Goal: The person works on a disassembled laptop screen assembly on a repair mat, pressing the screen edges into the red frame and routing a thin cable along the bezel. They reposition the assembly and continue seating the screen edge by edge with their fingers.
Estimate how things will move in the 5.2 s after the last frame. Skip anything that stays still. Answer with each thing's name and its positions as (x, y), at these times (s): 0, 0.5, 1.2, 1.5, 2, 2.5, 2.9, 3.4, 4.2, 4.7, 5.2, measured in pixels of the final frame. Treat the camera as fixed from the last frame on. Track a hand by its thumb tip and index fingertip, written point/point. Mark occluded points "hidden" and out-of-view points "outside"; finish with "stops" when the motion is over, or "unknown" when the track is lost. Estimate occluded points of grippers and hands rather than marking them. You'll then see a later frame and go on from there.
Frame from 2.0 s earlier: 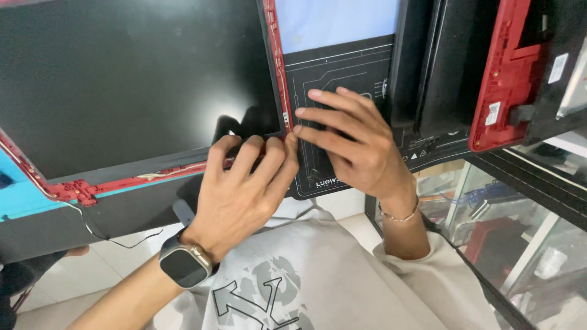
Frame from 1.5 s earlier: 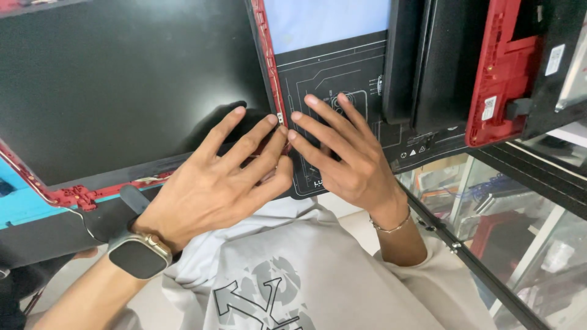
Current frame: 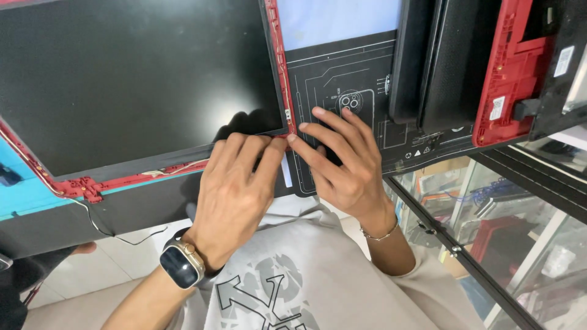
thin white cable: (290, 134) (274, 147) (275, 148) (276, 148) (270, 151) (266, 144) (265, 146) (263, 150) (271, 140) stops
left hand: (266, 171)/(282, 137) (259, 168)/(256, 157) (262, 173)/(264, 150) (263, 173)/(263, 150) (264, 169)/(255, 156) (260, 153)/(252, 147) (261, 172)/(248, 152) (259, 177)/(250, 166) (259, 146)/(253, 135) (266, 144)/(259, 131) (265, 163)/(267, 139)
right hand: (313, 151)/(292, 140) (318, 144)/(286, 140) (315, 148)/(292, 148) (313, 148)/(288, 142) (315, 145)/(282, 144) (317, 145)/(276, 142) (319, 144)/(278, 141) (319, 146)/(277, 142) (322, 146)/(279, 143) (323, 149)/(281, 143) (306, 162)/(277, 140)

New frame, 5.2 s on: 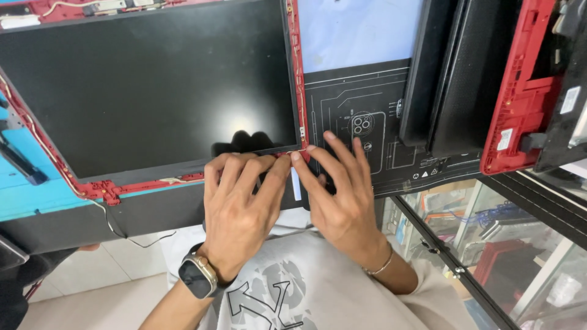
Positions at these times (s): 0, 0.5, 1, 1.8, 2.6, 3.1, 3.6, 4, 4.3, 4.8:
thin white cable: (291, 154) (285, 159) (286, 158) (288, 154) (294, 152) (294, 154) (290, 155) (289, 154) (287, 156) (276, 161)
left hand: (282, 177)/(286, 155) (278, 185)/(276, 164) (277, 169)/(275, 152) (274, 179)/(283, 152) (276, 184)/(288, 151) (277, 188)/(287, 151) (264, 196)/(282, 156) (264, 199)/(280, 154) (259, 200)/(278, 161) (251, 180)/(263, 145)
right hand: (319, 177)/(294, 155) (309, 180)/(294, 155) (310, 187)/(293, 157) (314, 192)/(295, 152) stops

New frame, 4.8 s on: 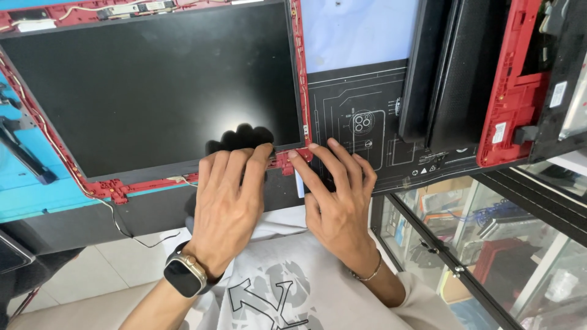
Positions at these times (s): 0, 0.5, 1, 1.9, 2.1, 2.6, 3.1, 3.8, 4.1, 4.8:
left hand: (255, 177)/(266, 142) (274, 161)/(270, 144) (265, 176)/(279, 150) (269, 184)/(274, 166) (266, 192)/(274, 170) (253, 178)/(270, 150) (255, 178)/(270, 152) (270, 168)/(274, 145) (271, 169)/(274, 148) (265, 177)/(274, 153)
right hand: (318, 187)/(294, 156) (314, 183)/(288, 155) (317, 186)/(290, 154) (322, 188)/(295, 155) (318, 188)/(292, 156) (317, 185)/(290, 159) (312, 183)/(287, 155) (308, 188)/(286, 157) (305, 187)/(284, 156) (311, 194)/(285, 155)

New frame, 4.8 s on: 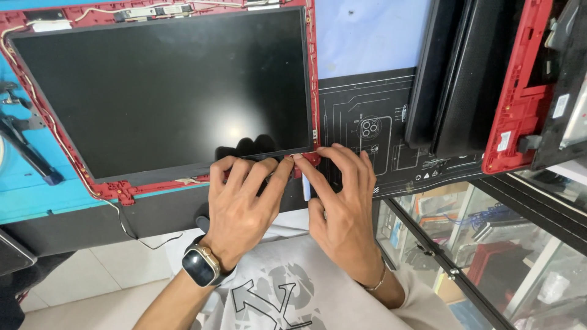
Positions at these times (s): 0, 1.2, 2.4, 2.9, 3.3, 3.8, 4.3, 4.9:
thin white cable: (293, 157) (291, 157) (293, 158) (293, 157) (288, 162) (278, 174) stops
left hand: (278, 179)/(288, 155) (270, 187)/(288, 157) (276, 188)/(287, 159) (274, 190)/(284, 172) (268, 192)/(283, 166) (257, 193)/(258, 176) (249, 203)/(256, 186) (253, 201)/(258, 186)
right hand: (322, 196)/(299, 157) (319, 182)/(296, 158) (323, 183)/(300, 157) (322, 184)/(299, 158) (334, 184)/(310, 164) (329, 177)/(322, 164) (318, 173)/(318, 158) (314, 181)/(294, 168)

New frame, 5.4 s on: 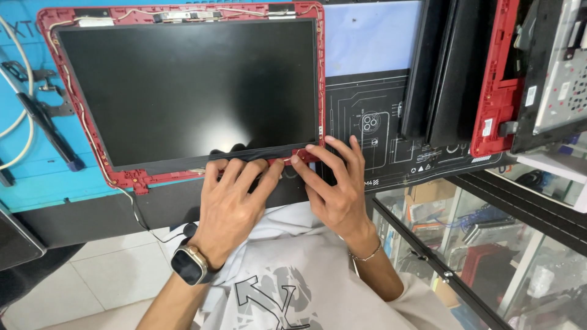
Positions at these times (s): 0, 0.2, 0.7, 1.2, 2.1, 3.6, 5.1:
thin white cable: (286, 160) (288, 160) (288, 160) (286, 158) (272, 162) (257, 164) (230, 168)
left hand: (261, 185)/(278, 158) (267, 186)/(278, 161) (266, 172)/(277, 154) (265, 168)/(274, 152) (240, 183)/(247, 165) (234, 172)/(236, 159) (214, 181)/(202, 161)
right hand: (309, 176)/(293, 160) (312, 176)/(295, 160) (311, 174)/(290, 161) (309, 177)/(286, 165) (311, 180)/(280, 166) (295, 189)/(262, 169) (270, 191)/(240, 168)

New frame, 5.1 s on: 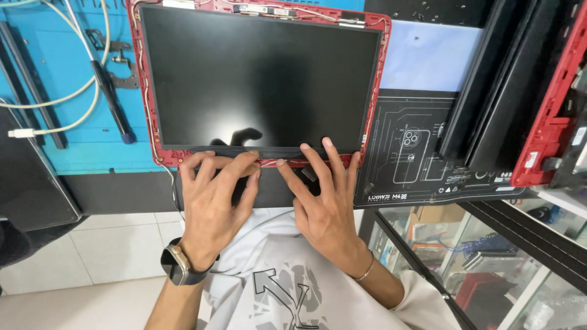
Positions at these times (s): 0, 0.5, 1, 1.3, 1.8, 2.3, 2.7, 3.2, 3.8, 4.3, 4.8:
thin white cable: (271, 163) (273, 163) (274, 163) (272, 164) (272, 164) (271, 164) (267, 165) (261, 165) (260, 165) (258, 163) (254, 163)
left hand: (256, 173)/(253, 153) (255, 181)/(263, 163) (250, 175)/(263, 163) (252, 177)/(263, 162) (246, 184)/(263, 163) (249, 188)/(259, 175) (248, 191)/(257, 174) (234, 176)/(247, 161) (251, 171)/(246, 167) (235, 168)/(238, 161) (240, 173)/(233, 160)
right hand: (301, 191)/(280, 164) (301, 191)/(278, 163) (296, 193)/(275, 165) (298, 193)/(276, 166) (298, 192)/(275, 165) (300, 193)/(274, 166) (310, 187)/(270, 167) (295, 189)/(270, 168) (306, 190)/(267, 169) (307, 190)/(265, 169) (303, 192)/(261, 170)

